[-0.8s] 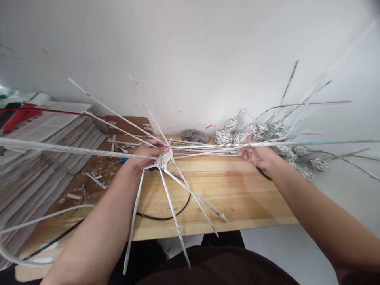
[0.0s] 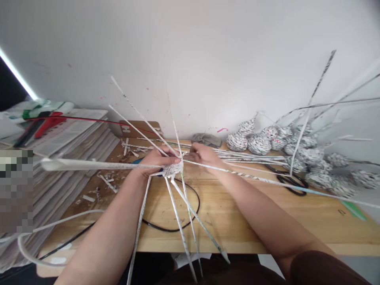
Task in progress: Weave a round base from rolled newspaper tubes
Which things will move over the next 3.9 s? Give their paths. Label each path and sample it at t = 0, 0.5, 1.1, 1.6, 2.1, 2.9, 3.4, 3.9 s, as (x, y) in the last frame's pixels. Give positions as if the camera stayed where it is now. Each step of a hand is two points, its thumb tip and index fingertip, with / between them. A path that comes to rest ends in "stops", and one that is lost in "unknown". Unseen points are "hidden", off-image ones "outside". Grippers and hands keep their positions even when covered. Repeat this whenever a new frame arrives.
rolled newspaper weaving tube: (236, 150) (211, 149) (221, 147) (221, 152) (216, 150) (219, 154) (224, 164) (225, 161)
left hand: (181, 162)/(179, 159) (180, 160)/(177, 158) (179, 161)/(177, 159) (181, 160)/(179, 159) (180, 157)/(178, 156) (182, 154)/(181, 154) (187, 160)/(184, 159) (184, 153)/(182, 152)
right hand: (191, 153)/(188, 153) (207, 149)/(200, 150) (201, 150)/(198, 153) (197, 154)/(192, 157) (197, 150)/(196, 151) (192, 143)/(188, 143) (192, 151)/(187, 150) (193, 149)/(187, 148)

